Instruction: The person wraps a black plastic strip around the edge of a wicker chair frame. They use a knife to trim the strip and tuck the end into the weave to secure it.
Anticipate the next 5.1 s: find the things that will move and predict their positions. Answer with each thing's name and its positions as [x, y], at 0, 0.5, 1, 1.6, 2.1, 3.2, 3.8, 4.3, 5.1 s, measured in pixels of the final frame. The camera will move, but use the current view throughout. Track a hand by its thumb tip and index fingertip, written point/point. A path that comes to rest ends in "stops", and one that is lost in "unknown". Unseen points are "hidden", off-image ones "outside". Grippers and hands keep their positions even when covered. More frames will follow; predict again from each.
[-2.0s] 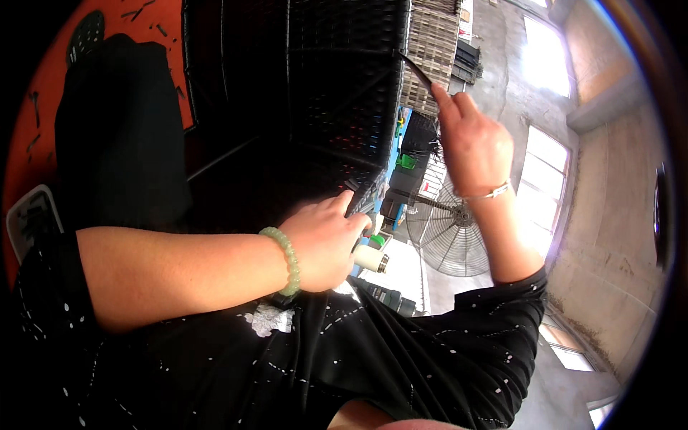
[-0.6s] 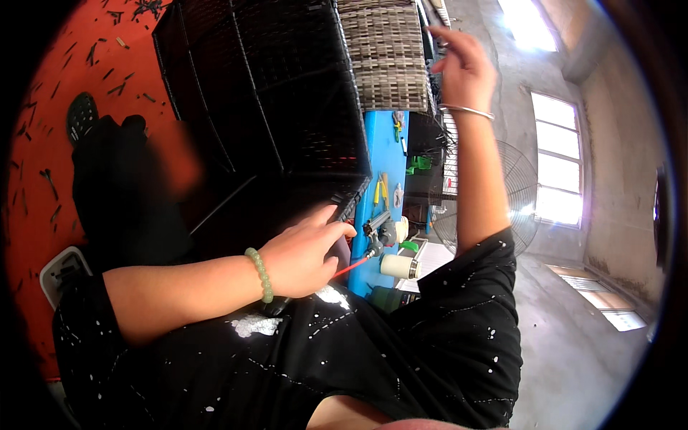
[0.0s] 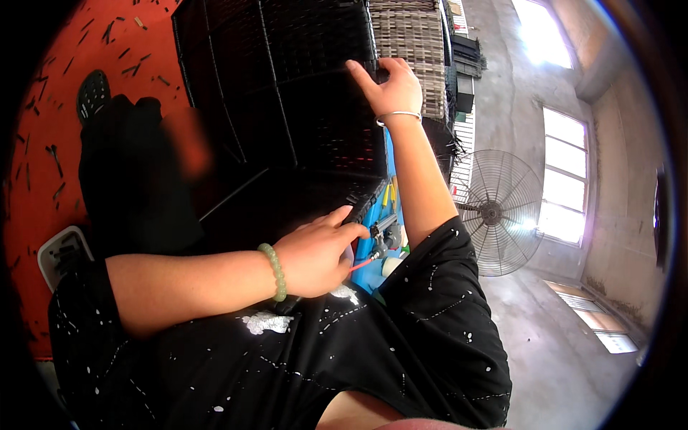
black wicker chair frame: [296, 134] [294, 136] [288, 147] [318, 144] [340, 153] [348, 208] [346, 204] [360, 198] [364, 190]
curved metal knife: hidden hidden hidden [395, 136] [376, 133] [389, 212] [389, 230] [382, 226] [365, 238]
left hand: [345, 263]/[362, 234] [347, 265]/[364, 234] [354, 270]/[366, 236] [333, 254]/[363, 219] [300, 266]/[313, 220] [320, 256]/[335, 225] [331, 229]/[331, 208] [348, 222]/[345, 206] [348, 226]/[344, 212]
right hand: [352, 65]/[379, 64] [362, 62]/[377, 67] [407, 65]/[385, 75] [392, 167]/[389, 157] [367, 157]/[366, 143] [392, 229]/[396, 216] [397, 234]/[396, 228] [392, 230]/[390, 226] [367, 256]/[368, 244]

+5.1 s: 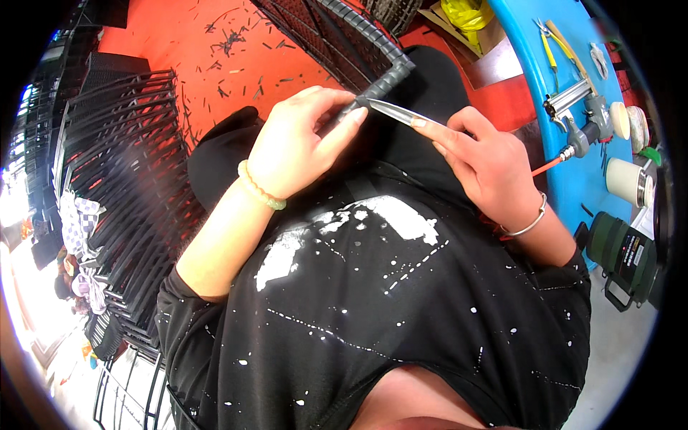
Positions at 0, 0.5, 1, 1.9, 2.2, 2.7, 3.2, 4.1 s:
black wicker chair frame: [355, 64] [352, 63] [358, 63] [322, 50] [316, 42] [307, 49] [309, 49] [308, 38]
curved metal knife: [414, 119] [420, 108] [422, 106] [413, 89] [408, 87] [405, 83] [406, 87] [413, 100]
left hand: [357, 118]/[350, 103] [357, 118]/[349, 104] [357, 118]/[352, 104] [362, 119]/[357, 105] [366, 118]/[360, 108] [363, 115]/[363, 106] [358, 99]/[365, 102] [357, 89]/[361, 103]
right hand: [443, 147]/[425, 126] [465, 130]/[439, 116] [460, 127]/[438, 114] [447, 94]/[425, 62] [436, 92]/[419, 66] [425, 86]/[396, 57] [426, 97]/[404, 61] [419, 107]/[405, 67]

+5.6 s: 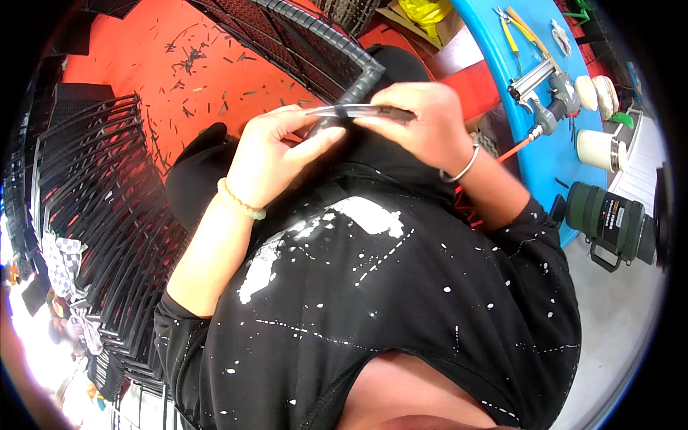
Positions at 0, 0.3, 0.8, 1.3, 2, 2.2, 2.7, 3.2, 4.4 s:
black wicker chair frame: [328, 70] [328, 71] [343, 97] [336, 105] [335, 103] [332, 105] [332, 103] [330, 104] [332, 94]
curved metal knife: [360, 111] [350, 104] [376, 128] [386, 135] [374, 131] [375, 128] [364, 124] [357, 131] [362, 135]
left hand: [334, 140]/[328, 119] [327, 134]/[323, 118] [311, 134]/[319, 98] [300, 127]/[307, 105] [285, 130]/[304, 112] [284, 129]/[303, 110] [280, 129]/[303, 111] [278, 128]/[301, 113] [302, 124]/[304, 100]
right hand: [362, 122]/[373, 109] [368, 108]/[386, 93] [408, 143]/[408, 136] [414, 152]/[411, 138] [383, 151]/[380, 131] [392, 138]/[391, 131] [382, 135]/[385, 130] [385, 145]/[386, 141] [382, 151]/[391, 147]

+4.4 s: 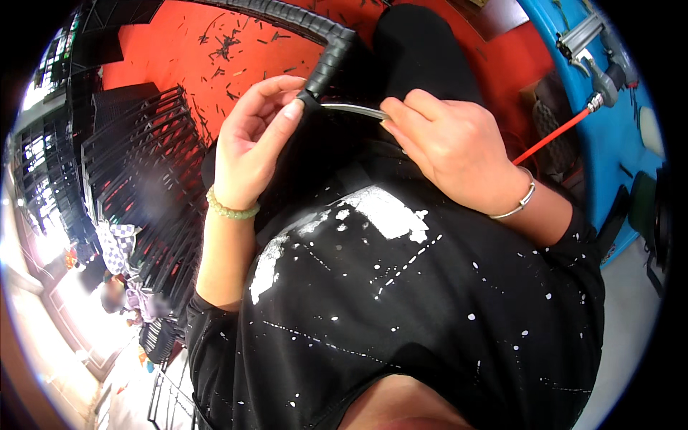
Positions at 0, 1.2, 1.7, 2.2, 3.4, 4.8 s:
black wicker chair frame: [328, 70] [320, 57] [323, 55] [340, 76] [332, 90] [332, 84]
curved metal knife: [368, 112] [385, 104] [379, 102] [369, 109] [357, 79] [385, 103]
left hand: [296, 109]/[298, 82] [313, 106]/[304, 85] [307, 100]/[306, 81] [305, 87]/[305, 99] [294, 89]/[301, 95] [298, 90]/[303, 93]
right hand: [395, 129]/[405, 124] [401, 118]/[400, 105] [398, 117]/[399, 106] [394, 130]/[398, 118] [395, 76]/[394, 68] [428, 123]/[397, 102]

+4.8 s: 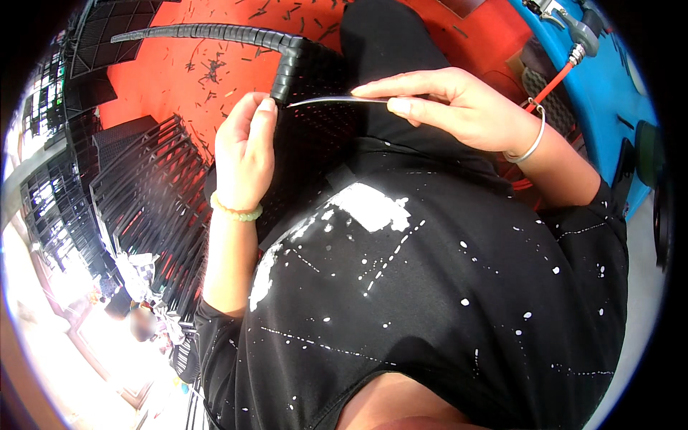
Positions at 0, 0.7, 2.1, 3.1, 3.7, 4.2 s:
curved metal knife: [349, 99] [346, 88] [323, 70] [294, 38] [379, 92] [389, 89]
left hand: [269, 103]/[277, 106] [266, 104]/[274, 111] [253, 93]/[272, 110] [238, 89]/[263, 94] [276, 83]/[280, 98] [259, 92]/[270, 99]
right hand: [395, 110]/[362, 96] [378, 88]/[349, 87] [360, 58]/[334, 62] [269, 23]/outside [378, 54]/[417, 51] [380, 38]/[419, 57]

